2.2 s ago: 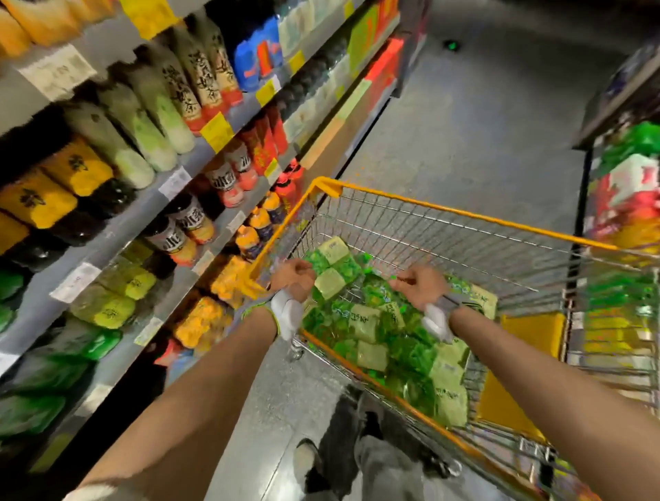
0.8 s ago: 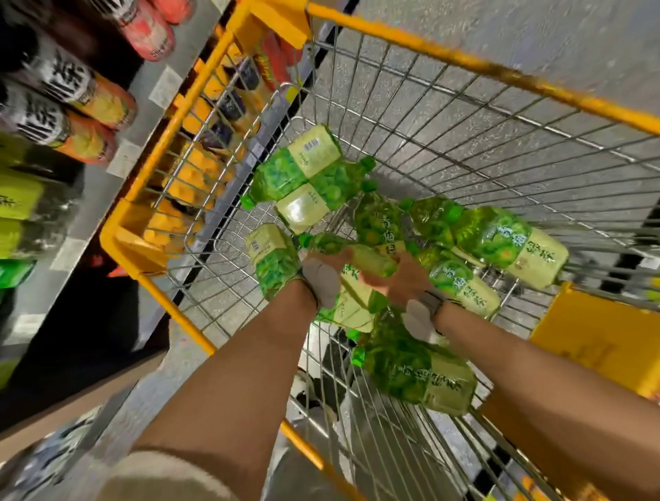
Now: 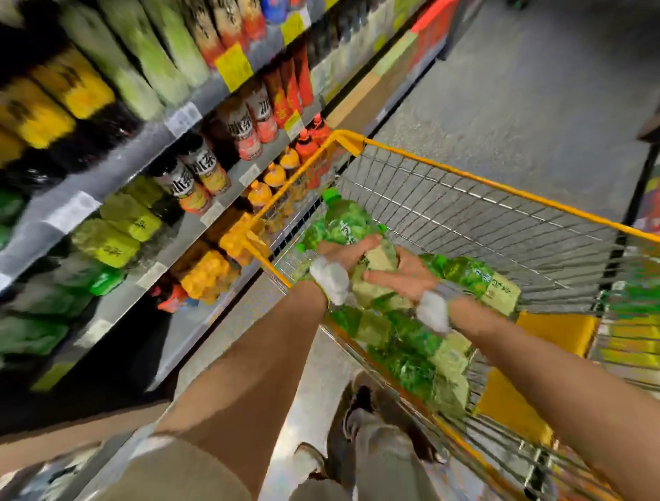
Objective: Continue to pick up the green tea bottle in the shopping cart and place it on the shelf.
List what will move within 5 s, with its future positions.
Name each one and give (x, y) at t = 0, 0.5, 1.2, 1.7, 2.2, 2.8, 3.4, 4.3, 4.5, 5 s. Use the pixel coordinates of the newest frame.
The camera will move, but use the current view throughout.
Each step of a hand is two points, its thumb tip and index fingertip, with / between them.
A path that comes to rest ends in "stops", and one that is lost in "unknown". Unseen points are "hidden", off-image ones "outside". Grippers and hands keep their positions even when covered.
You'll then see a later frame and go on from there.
green tea bottle: (361, 248) (165, 289) (76, 363) (130, 367) (134, 363) (125, 349) (105, 350) (69, 326) (71, 327) (85, 339)
left hand: (385, 236)/(358, 249) (193, 248)/(196, 248) (103, 338)/(106, 346) (146, 352)/(148, 360) (145, 345)/(144, 353) (145, 340)/(115, 351) (130, 340)/(107, 352) (96, 322)/(75, 333) (98, 321)/(77, 335) (117, 347)/(106, 355)
right hand: (369, 278)/(369, 262) (214, 313)/(224, 273) (128, 378)/(136, 335) (161, 375)/(158, 348) (159, 363)/(153, 340) (155, 347)/(145, 331) (127, 349)/(118, 331) (97, 323)/(91, 313) (100, 324)/(95, 315) (128, 334)/(128, 319)

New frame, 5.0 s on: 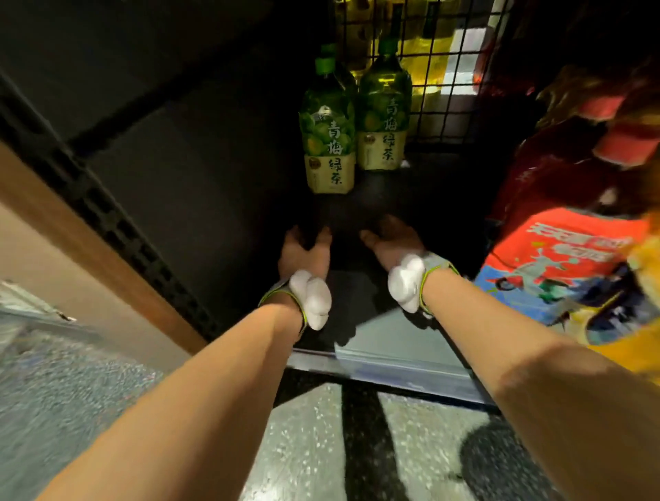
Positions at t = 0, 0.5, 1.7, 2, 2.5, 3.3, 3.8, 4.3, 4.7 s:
left hand: (325, 226)/(300, 223) (348, 251)/(356, 265) unknown
right hand: (359, 230)/(379, 216) (411, 249)/(401, 262) unknown

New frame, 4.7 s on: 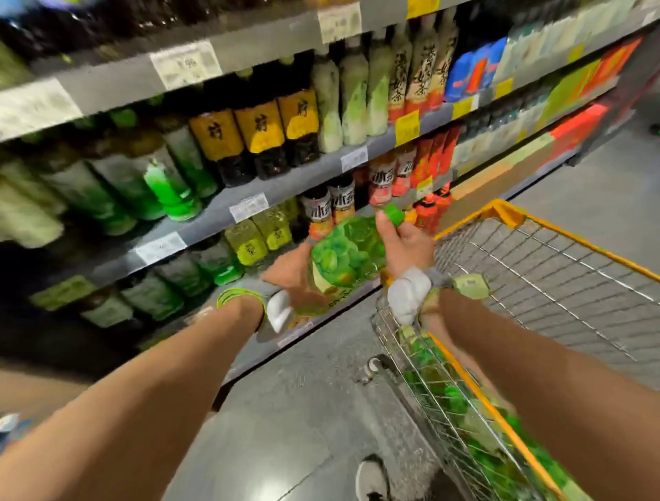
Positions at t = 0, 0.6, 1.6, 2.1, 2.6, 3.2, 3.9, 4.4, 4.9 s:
green tea bottle: (348, 256) (277, 322) (226, 329) (218, 324) (213, 311) (200, 293) (194, 289) (201, 305) hidden
left hand: (332, 297)/(320, 250) (267, 342)/(254, 327) (229, 351)/(215, 337) (231, 342)/(212, 333) (226, 329)/(216, 327) (210, 308)/(203, 307) (206, 306)/(204, 307) (209, 334)/(210, 334) (218, 337)/(220, 343)
right hand: (379, 212)/(400, 247) (282, 289)/(289, 304) (220, 323)/(229, 320) (210, 337)/(220, 320) (209, 322)/(207, 296) (194, 300)/(194, 275) (188, 303)/(193, 269) (203, 316)/(208, 300) (229, 327)/(234, 317)

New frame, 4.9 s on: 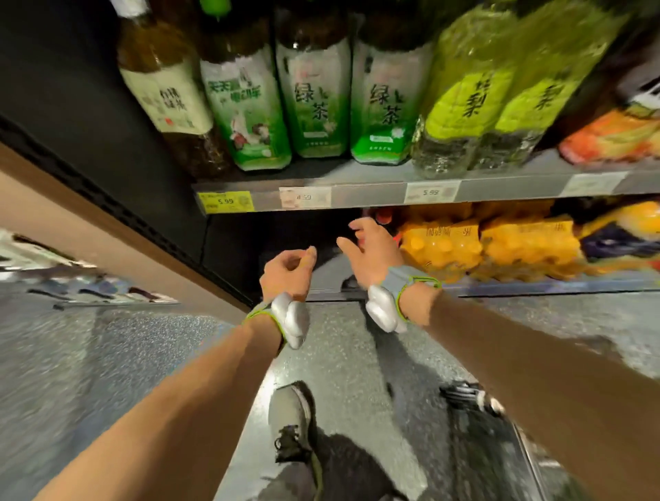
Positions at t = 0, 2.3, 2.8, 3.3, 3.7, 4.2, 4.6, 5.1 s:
green tea bottle: hidden outside outside hidden hidden hidden (483, 265) (321, 285)
right hand: (337, 239)/(350, 226) outside outside unknown

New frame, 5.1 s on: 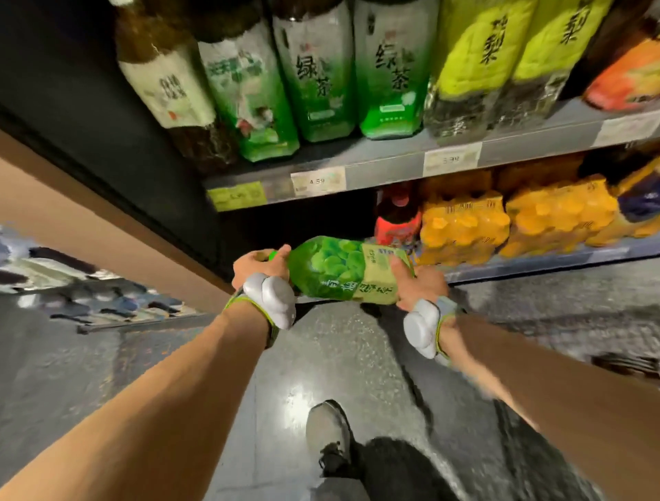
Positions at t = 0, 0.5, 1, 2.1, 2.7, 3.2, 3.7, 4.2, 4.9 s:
green tea bottle: (348, 270) (320, 256) (314, 252) (293, 230) (277, 203) (274, 193) (280, 210) (280, 210) hidden
left hand: (291, 244)/(284, 258) (286, 225)/(278, 231) (312, 216)/(297, 203) (316, 242)/(290, 244) (297, 222)/(274, 220) (295, 216)/(275, 214) (290, 259)/(279, 256) (302, 263)/(292, 253) unknown
right hand: (390, 253)/(403, 288) (345, 237)/(353, 260) (332, 253)/(331, 266) (288, 228)/(294, 194) (274, 191)/(282, 164) (275, 182)/(283, 157) (304, 219)/(312, 217) (373, 229)/(379, 226) unknown

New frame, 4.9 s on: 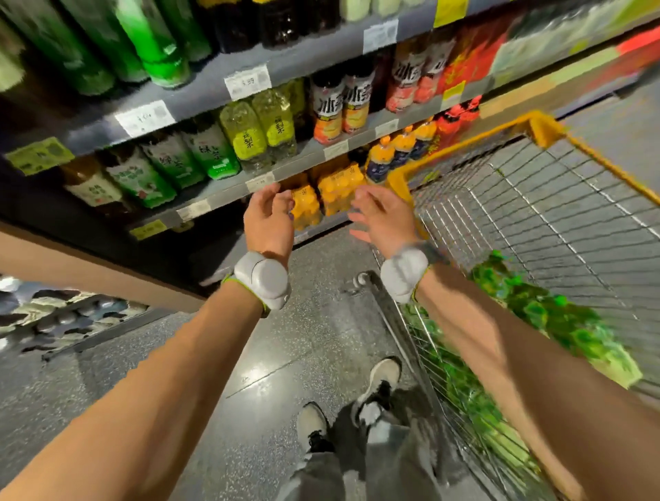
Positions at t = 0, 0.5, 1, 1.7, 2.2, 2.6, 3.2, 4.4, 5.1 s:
green tea bottle: hidden (484, 298) (484, 298) (480, 291) (499, 278) (529, 253) (409, 240) (214, 270) (216, 246)
left hand: (280, 200)/(280, 191) (463, 178)/(462, 172) (495, 243)/(484, 246) (496, 282)/(475, 281) (514, 267)/(497, 264) (566, 229)/(512, 229) (417, 206)/(375, 209) (205, 268)/(201, 266) (219, 254)/(205, 244)
right hand: (357, 194)/(355, 193) (541, 235)/(539, 231) (533, 286)/(526, 296) (490, 293)/(487, 297) (516, 276)/(520, 278) (547, 260)/(548, 249) (420, 239)/(422, 220) (212, 275)/(222, 253) (223, 255)/(225, 235)

